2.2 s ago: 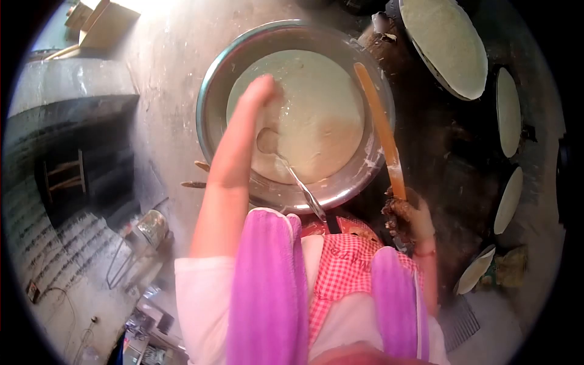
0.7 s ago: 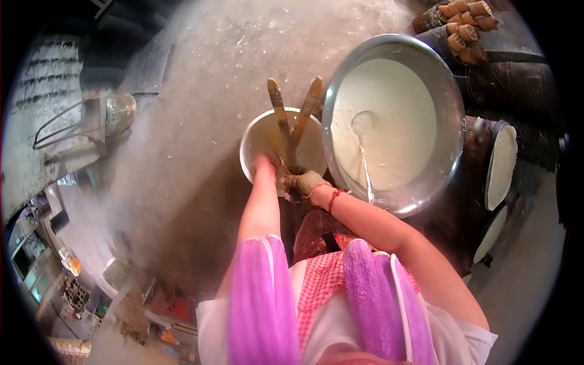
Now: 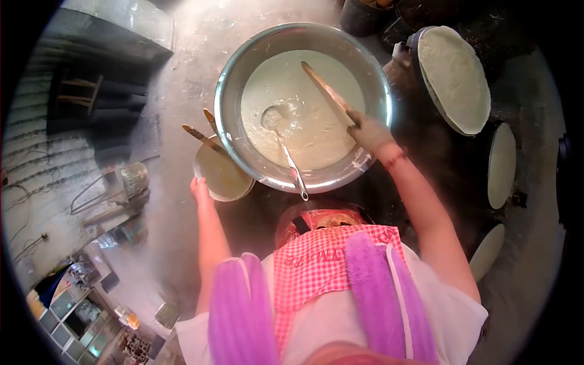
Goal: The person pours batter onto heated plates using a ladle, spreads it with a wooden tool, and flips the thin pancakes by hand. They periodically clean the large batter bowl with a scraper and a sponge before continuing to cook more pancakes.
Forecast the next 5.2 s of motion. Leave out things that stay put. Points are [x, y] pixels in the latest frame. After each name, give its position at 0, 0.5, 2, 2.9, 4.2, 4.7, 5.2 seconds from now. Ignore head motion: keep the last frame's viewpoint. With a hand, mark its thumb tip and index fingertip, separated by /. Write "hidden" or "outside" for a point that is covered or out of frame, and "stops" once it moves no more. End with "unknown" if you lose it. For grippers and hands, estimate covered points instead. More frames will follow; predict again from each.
metal ladle: [284, 148] [284, 147] [338, 158] [292, 125] [457, 294] [454, 274] [456, 277]
long wooden spatula: [328, 92] [326, 100] [403, 182] [449, 158] [395, 348] [408, 349] [406, 337]
thin round pancake: [435, 318] [435, 318] [435, 318] [435, 318] [435, 318] [435, 318] [435, 300]
left hand: [204, 177]/[198, 175] [290, 153]/[289, 153] [347, 173]/[357, 168] [289, 152]/[303, 147] [459, 293]/[453, 301] [454, 280]/[447, 283] [458, 276]/[450, 284]
right hand: [351, 126]/[347, 112] [351, 131]/[346, 117] [407, 219]/[412, 200] [427, 218]/[428, 196] [394, 328]/[393, 328] [410, 336]/[408, 333] [403, 320]/[404, 322]

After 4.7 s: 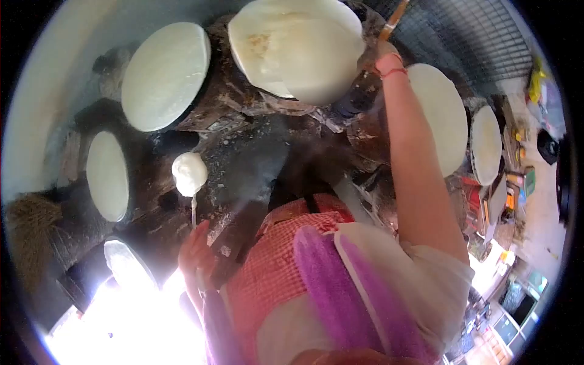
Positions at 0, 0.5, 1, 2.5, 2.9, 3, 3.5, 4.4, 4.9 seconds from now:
metal ladle: [193, 201] [191, 197] [186, 193] hidden [383, 119] [380, 106] [374, 57] [268, 20] [176, 99]
long wooden spatula: [391, 23] [376, 30] [401, 38] hidden hidden [491, 96] [455, 76] [338, 43] [318, 27]
thin round pancake: [294, 46] [283, 46] [299, 53] hidden [484, 141] stops
left hand: [192, 234]/[204, 223] [185, 225]/[201, 215] [180, 225]/[196, 217] unknown
right hand: [366, 40]/[364, 45] [351, 61]/[355, 54] [385, 64]/[388, 62] unknown

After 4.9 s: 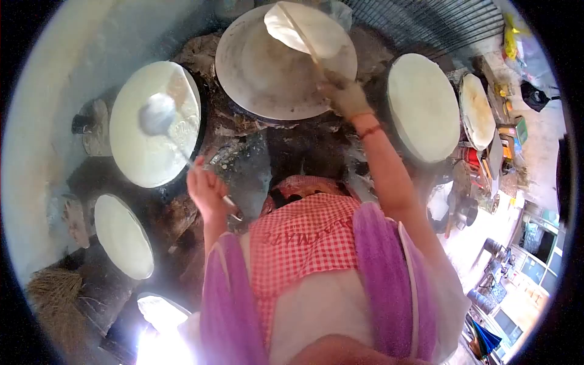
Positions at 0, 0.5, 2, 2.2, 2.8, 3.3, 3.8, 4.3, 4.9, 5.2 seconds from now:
metal ladle: [181, 153] [167, 226] [184, 258] [177, 243] [169, 176] [218, 109] [289, 123] [158, 226] [165, 260] [194, 259]
long wooden spatula: [306, 44] [332, 52] hidden [276, 42] [296, 31] [308, 59] [362, 106] [254, 122] [309, 118] [350, 79]
left hand: [195, 168]/[202, 159] [198, 227]/[199, 219] [212, 251]/[211, 243] [205, 238]/[206, 231] [194, 186]/[193, 178] [233, 149]/[217, 134] [284, 165]/[278, 144] [183, 236]/[182, 224] [188, 263]/[185, 252] [218, 259]/[213, 247]
right hand: [326, 87]/[330, 75] [340, 75]/[335, 71] [354, 56]/[344, 43] [334, 59]/[323, 47] [338, 60]/[332, 50] [342, 74]/[337, 65] [352, 159]/[358, 147] [266, 149]/[264, 152] [341, 151]/[347, 145] [360, 112]/[362, 117]

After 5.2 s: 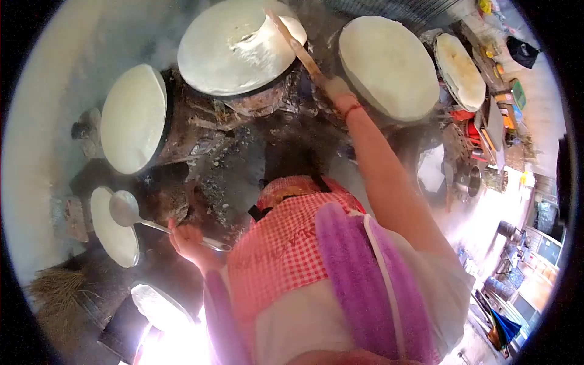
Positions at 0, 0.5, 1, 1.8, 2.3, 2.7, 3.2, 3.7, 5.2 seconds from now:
metal ladle: [151, 224] [189, 154] [218, 74] [199, 103] [194, 294] [211, 346] outside [249, 360] [323, 185]
long wooden spatula: [297, 48] [297, 46] [267, 56] [277, 52] [239, 184] [173, 282] [134, 274] [114, 280] [474, 55]
thin round pancake: [162, 308] [162, 308] [162, 308] [162, 308] [162, 308] [162, 308] [162, 308] [159, 307] [484, 77]
left hand: [172, 225]/[171, 216] [211, 170]/[212, 162] [220, 84]/[229, 83] [201, 133]/[215, 107] [202, 302]/[201, 293] [221, 350]/[215, 342] outside [263, 364]/[253, 357] [315, 228]/[335, 204]
right hand: [311, 76]/[321, 84] [310, 81]/[309, 73] [292, 88]/[286, 82] [306, 83]/[301, 76] [275, 194]/[267, 185] [188, 286]/[185, 283] [150, 285]/[150, 283] [139, 287]/[136, 276] [483, 73]/[485, 65]

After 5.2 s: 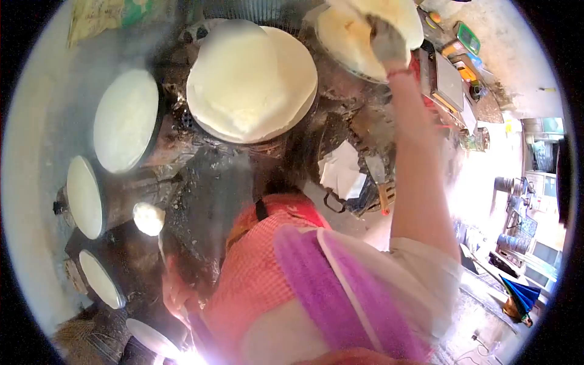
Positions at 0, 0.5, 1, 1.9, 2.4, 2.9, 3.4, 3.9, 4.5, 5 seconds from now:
metal ladle: [160, 242] [154, 220] [122, 197] [141, 213] [164, 158] [243, 74] [266, 65] [149, 113] [109, 144] [116, 144]
long wooden spatula: [351, 11] [352, 39] [364, 47] [322, 16] [297, 2] [357, 60] [306, 106] [284, 86] [277, 80] [268, 71]
thin round pancake: [372, 32] [358, 43] [358, 43] hidden hidden hidden hidden hidden hidden hidden
thin round pancake: [253, 82] [253, 82] [255, 83] [323, 55] [357, 49] stops
left hand: [162, 274]/[171, 255] [154, 255]/[165, 233] [119, 238]/[131, 221] [138, 239]/[150, 226] [150, 200]/[172, 182] [213, 90]/[243, 93] [268, 71]/[271, 72] [150, 126]/[156, 118] [127, 155]/[130, 148] [137, 157]/[137, 147]
right hand: [372, 27]/[374, 16] [360, 73]/[354, 60] [327, 84]/[335, 77] outside [373, 55]/[371, 43] [354, 97]/[361, 81] [299, 162]/[307, 155] [275, 130]/[287, 121] [272, 114]/[280, 104] [277, 110]/[282, 99]

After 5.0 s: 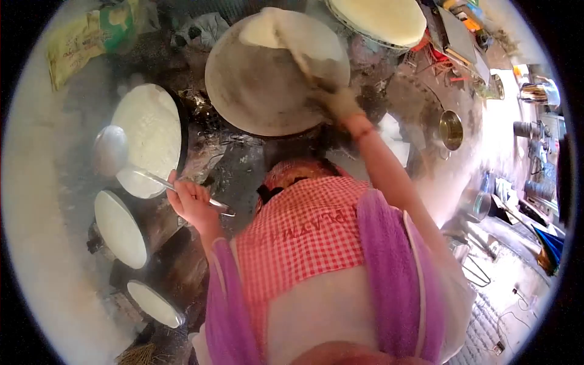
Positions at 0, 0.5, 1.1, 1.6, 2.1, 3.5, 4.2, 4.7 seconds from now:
metal ladle: [146, 174] [144, 206] [133, 208] [154, 145] [199, 124] [144, 227] [189, 231] [167, 220]
long wooden spatula: [297, 55] [265, 61] hidden hidden [276, 94] [303, 105] [318, 75] [354, 96]
left hand: [175, 182]/[172, 170] [174, 204]/[170, 192] [155, 205]/[155, 194] [173, 165]/[172, 156] [210, 166]/[199, 151] [154, 237]/[159, 225] [205, 243]/[207, 228] [184, 229]/[189, 216]
right hand: [317, 95]/[318, 81] [312, 96]/[310, 83] [341, 70]/[329, 58] [321, 67]/[315, 57] [316, 105]/[309, 96] [326, 152]/[334, 150] [350, 108]/[349, 102] [342, 134]/[345, 117]

